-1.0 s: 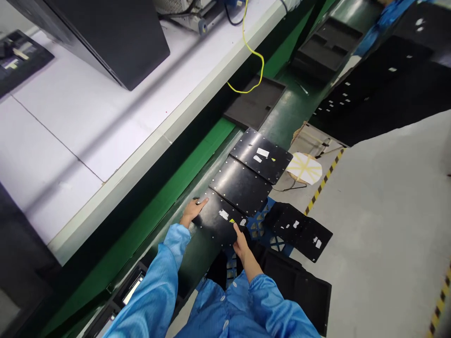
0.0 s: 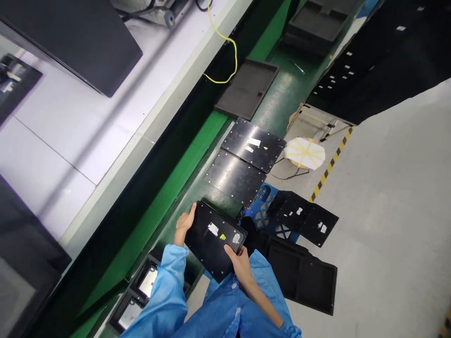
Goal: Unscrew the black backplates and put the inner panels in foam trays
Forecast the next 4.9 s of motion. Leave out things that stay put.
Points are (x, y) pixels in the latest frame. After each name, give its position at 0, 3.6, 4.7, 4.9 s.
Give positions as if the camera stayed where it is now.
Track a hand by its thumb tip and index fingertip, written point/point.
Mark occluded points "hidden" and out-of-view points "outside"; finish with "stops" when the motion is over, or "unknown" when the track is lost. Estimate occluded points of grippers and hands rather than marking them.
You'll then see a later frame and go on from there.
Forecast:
stack of black backplates: (215, 239) (229, 183) (233, 187) (233, 187)
left hand: (194, 204)/(192, 219) (273, 190)/(261, 182) (337, 165)/(314, 164) (346, 157)/(330, 153)
right hand: (227, 249)/(233, 244) (344, 204)/(339, 207) (430, 184)/(423, 187) outside/(439, 158)

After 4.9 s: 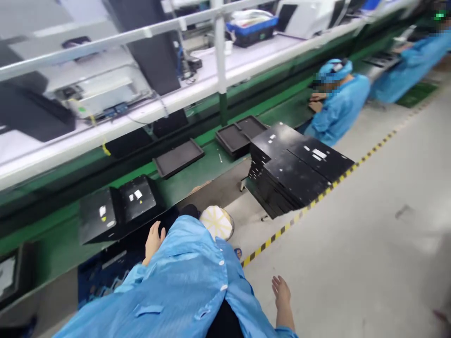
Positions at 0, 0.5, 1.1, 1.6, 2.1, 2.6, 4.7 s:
black backplate with white labels: (137, 197) (137, 197) (137, 197) (137, 197) (139, 195) (154, 199) (199, 172)
left hand: (163, 229)/(160, 221) (171, 187)/(172, 184) (184, 182)/(179, 176) (185, 188)/(182, 183) (158, 199)/(148, 194) (163, 210)/(168, 200) (203, 180)/(203, 173)
right hand: (278, 273)/(276, 276) (203, 183)/(208, 186) (207, 164)/(208, 157) (207, 168)/(208, 162) (209, 172)/(210, 166) (210, 172)/(210, 167) unknown

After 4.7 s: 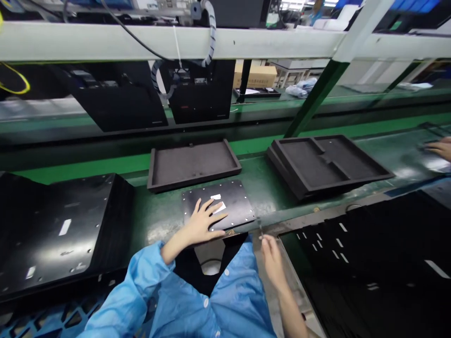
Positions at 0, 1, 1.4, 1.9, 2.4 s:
left hand: (223, 230)/(226, 212) (223, 196)/(216, 188) (224, 197)/(217, 190) (232, 226)/(231, 200) (226, 222)/(239, 212)

